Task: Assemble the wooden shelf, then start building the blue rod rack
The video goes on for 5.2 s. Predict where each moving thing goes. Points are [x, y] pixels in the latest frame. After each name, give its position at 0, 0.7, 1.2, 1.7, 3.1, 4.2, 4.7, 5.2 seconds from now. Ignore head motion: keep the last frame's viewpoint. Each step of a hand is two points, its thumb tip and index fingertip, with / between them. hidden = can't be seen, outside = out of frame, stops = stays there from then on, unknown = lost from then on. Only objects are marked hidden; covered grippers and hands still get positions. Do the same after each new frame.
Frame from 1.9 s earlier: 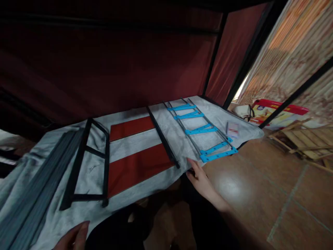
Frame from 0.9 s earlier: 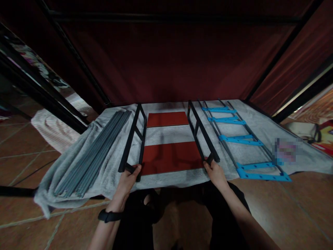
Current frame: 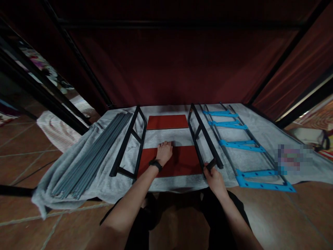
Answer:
large red-brown wooden board: [170, 161] [170, 161] [169, 169] [166, 171] stops
left hand: [172, 146]/[172, 145] [179, 149]/[174, 148] [182, 165]/[183, 153] [193, 167]/[200, 152] [201, 162]/[214, 150] stops

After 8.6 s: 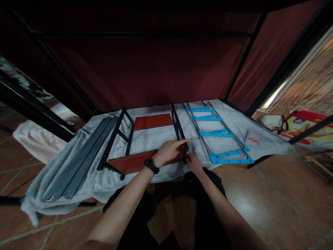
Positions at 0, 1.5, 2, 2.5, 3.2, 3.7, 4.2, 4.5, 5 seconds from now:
black metal side frame: [178, 131] [172, 127] [174, 127] [178, 129] [183, 129] stops
large red-brown wooden board: [147, 160] [151, 162] [147, 161] [145, 160] [150, 157] stops
small metal screw: hidden hidden hidden [139, 201] [189, 144] [190, 142] [191, 145] [191, 144] hidden
left hand: [178, 152]/[188, 141] [181, 152]/[189, 145] [180, 151]/[188, 144] [177, 153]/[188, 142] [177, 153]/[188, 141] [179, 153]/[187, 141] [181, 150]/[184, 146] stops
right hand: [188, 160]/[185, 160] [83, 196]/[85, 186] unknown

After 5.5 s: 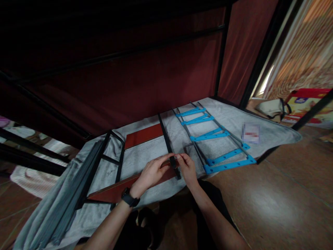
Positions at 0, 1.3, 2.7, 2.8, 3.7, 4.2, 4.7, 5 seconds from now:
left hand: [168, 167]/[174, 154] [166, 168]/[176, 154] [167, 168]/[174, 153] [166, 167]/[174, 152] [166, 167]/[170, 165] stops

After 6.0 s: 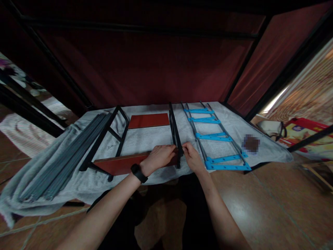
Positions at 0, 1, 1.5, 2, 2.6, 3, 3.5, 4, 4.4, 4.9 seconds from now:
left hand: [173, 154]/[174, 153] [175, 154]/[184, 147] stops
right hand: [184, 149]/[182, 150] [183, 164]/[180, 164] [180, 160]/[179, 163] stops

